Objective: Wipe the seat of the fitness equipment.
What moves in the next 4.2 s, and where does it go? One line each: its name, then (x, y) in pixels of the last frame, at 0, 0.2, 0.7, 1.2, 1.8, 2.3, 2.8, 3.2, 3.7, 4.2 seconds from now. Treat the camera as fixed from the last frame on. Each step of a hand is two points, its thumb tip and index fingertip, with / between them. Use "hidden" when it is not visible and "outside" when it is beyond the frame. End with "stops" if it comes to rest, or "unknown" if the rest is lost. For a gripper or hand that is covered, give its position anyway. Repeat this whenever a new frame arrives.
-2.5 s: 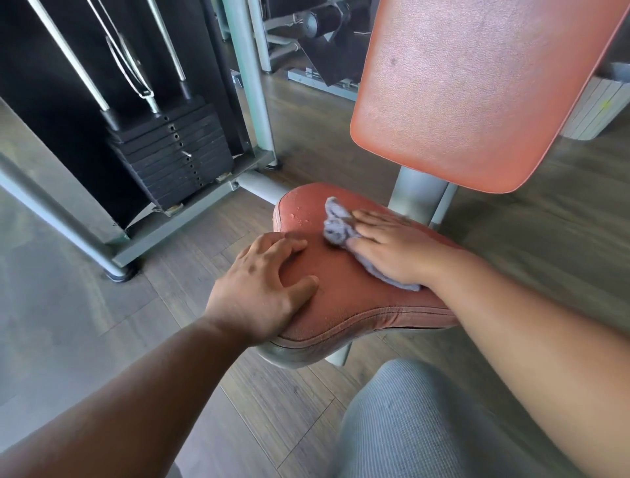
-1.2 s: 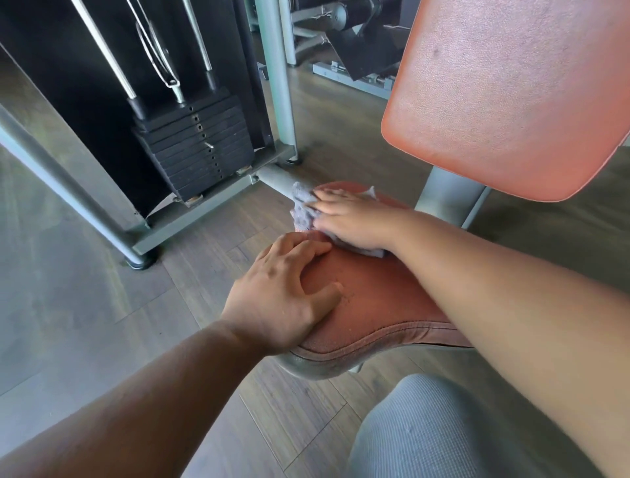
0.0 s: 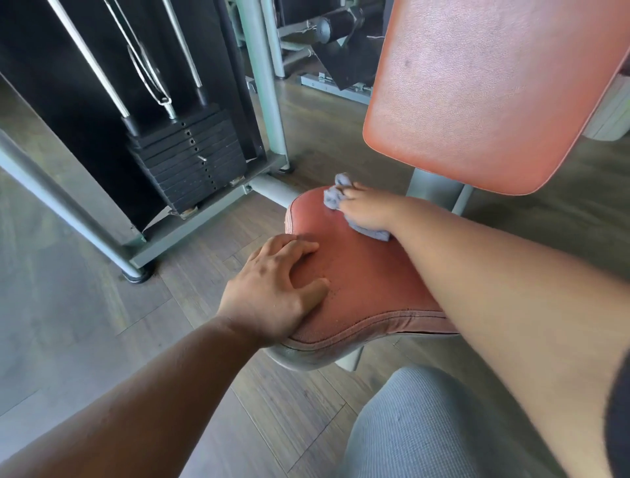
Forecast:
grey cleaning cloth: (349, 209) (324, 225) (347, 274) (313, 289) (352, 275) (369, 290) (372, 295) (357, 274) (355, 258) (334, 270)
left hand: (327, 277)/(320, 241) (327, 278)/(320, 242) (315, 270)/(297, 227) (304, 265)/(294, 227) (388, 276)/(357, 238) (402, 326)/(383, 251) (395, 333)/(383, 258) (383, 295)/(374, 239) (386, 247)/(379, 221) (363, 258)/(352, 234)
right hand: (336, 207)/(327, 204) (329, 217)/(320, 201) (347, 266)/(329, 236) (310, 233)/(285, 212) (418, 239)/(398, 230) (427, 238)/(396, 224) (434, 235)/(402, 222) (426, 239)/(397, 224) (403, 238)/(392, 235) (408, 251)/(399, 236)

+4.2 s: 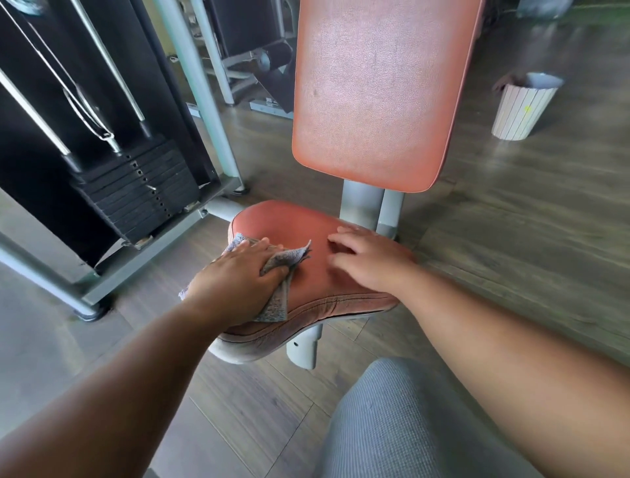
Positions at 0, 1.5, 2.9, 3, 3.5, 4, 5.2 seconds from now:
grey cleaning cloth: (268, 272) (318, 286) (229, 298) (227, 288) (248, 235) (271, 222) (288, 225)
left hand: (289, 258)/(282, 240) (262, 288)/(270, 260) (257, 265)/(231, 240) (257, 255)/(236, 234) (273, 209)/(252, 207) (295, 202)/(295, 199) (238, 276)/(243, 252)
right hand: (329, 247)/(325, 236) (317, 310)/(330, 267) (300, 253)/(290, 241) (303, 256)/(293, 240) (303, 252)/(300, 222) (305, 248)/(301, 223) (277, 239)/(277, 220)

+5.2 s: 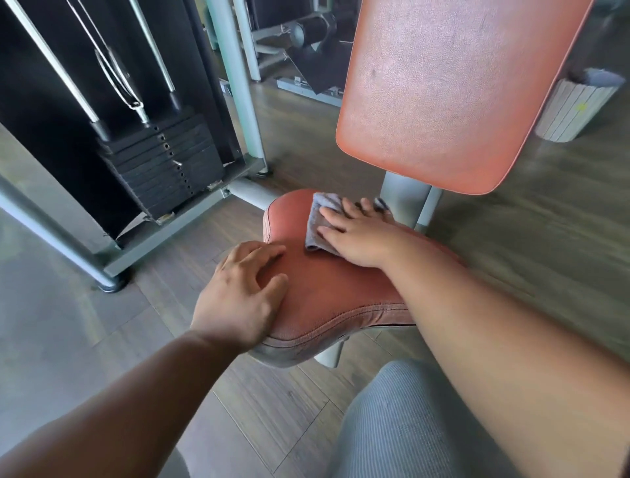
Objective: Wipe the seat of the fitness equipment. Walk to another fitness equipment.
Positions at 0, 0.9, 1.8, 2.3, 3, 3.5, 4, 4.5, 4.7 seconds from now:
grey cleaning cloth: (331, 219) (346, 253) hidden hidden hidden outside outside outside outside
left hand: (282, 274)/(285, 246) (293, 281)/(285, 249) unknown
right hand: (319, 233)/(317, 212) (330, 266)/(335, 262) unknown

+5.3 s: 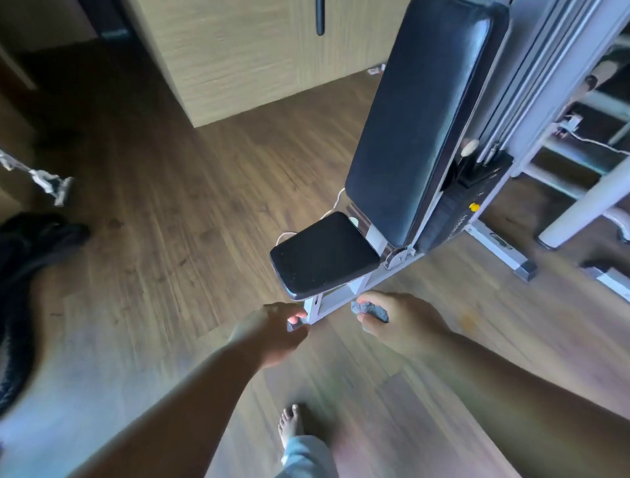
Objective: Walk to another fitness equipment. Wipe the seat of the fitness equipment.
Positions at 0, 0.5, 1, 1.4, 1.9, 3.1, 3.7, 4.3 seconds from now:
grey cleaning cloth: (370, 310) (362, 278) (349, 243) (334, 239) (324, 236) (333, 230) (338, 228) (330, 229)
left hand: (306, 323)/(307, 313) (308, 267)/(303, 259) (303, 262)/(289, 248) stops
right hand: (362, 313)/(359, 300) (362, 259)/(359, 259) (344, 255)/(344, 242) (333, 252)/(329, 240) (326, 249)/(321, 238) (331, 237)/(328, 227) (333, 238)/(330, 226) (327, 235)/(320, 225)

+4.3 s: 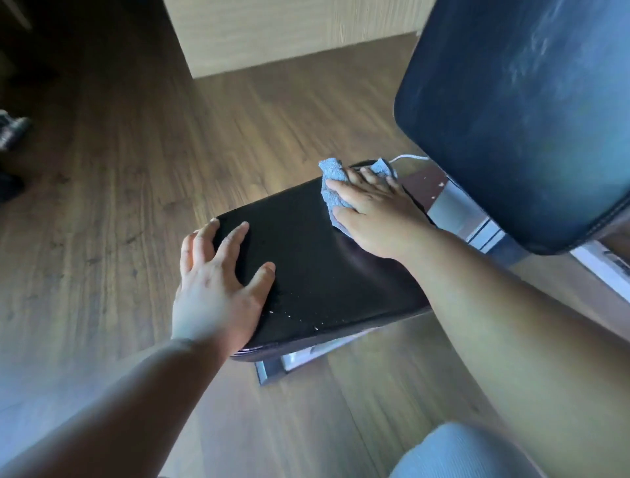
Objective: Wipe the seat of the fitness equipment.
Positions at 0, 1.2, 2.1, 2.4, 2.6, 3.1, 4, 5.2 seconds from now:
grey cleaning cloth: (348, 191) (337, 291) (348, 264) (285, 276) (331, 283) (308, 293) (267, 272) (385, 178)
left hand: (265, 258)/(242, 220) (259, 256)/(242, 218) (383, 270)/(344, 218) (322, 277)/(286, 224) (364, 310)/(329, 237) (318, 278)/(278, 288) (302, 290)/(269, 234) (394, 180)/(364, 162)
right hand: (341, 205)/(328, 182) (359, 323)/(335, 282) (406, 242)/(387, 224) (404, 244)/(391, 235) (404, 245)/(392, 234) (401, 244)/(390, 230) (404, 244)/(394, 229) (407, 242)/(410, 211)

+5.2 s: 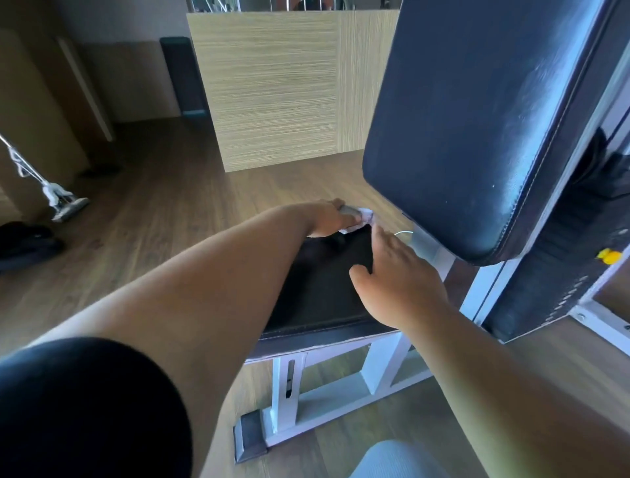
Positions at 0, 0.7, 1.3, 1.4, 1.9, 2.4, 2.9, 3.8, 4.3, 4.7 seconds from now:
grey cleaning cloth: (354, 219) (216, 300) (338, 290) (351, 287) (342, 281) (346, 264) (322, 226) (335, 242) (306, 245) (226, 282)
left hand: (359, 217)/(339, 208) (216, 321)/(233, 286) (374, 329)/(367, 272) (394, 328)/(386, 268) (266, 274)/(260, 246) (253, 275)/(256, 245) (250, 273)/(254, 247) (247, 270)/(228, 234) (215, 308)/(192, 262) (209, 354)/(180, 285)
right hand: (364, 262)/(371, 240) (364, 260)/(372, 265) (377, 247)/(369, 244) (388, 240)/(375, 230) (329, 278)/(326, 249) (322, 251)/(329, 229) (308, 240)/(307, 225) (317, 250)/(316, 228) (290, 257)/(287, 235) (221, 319)/(203, 299)

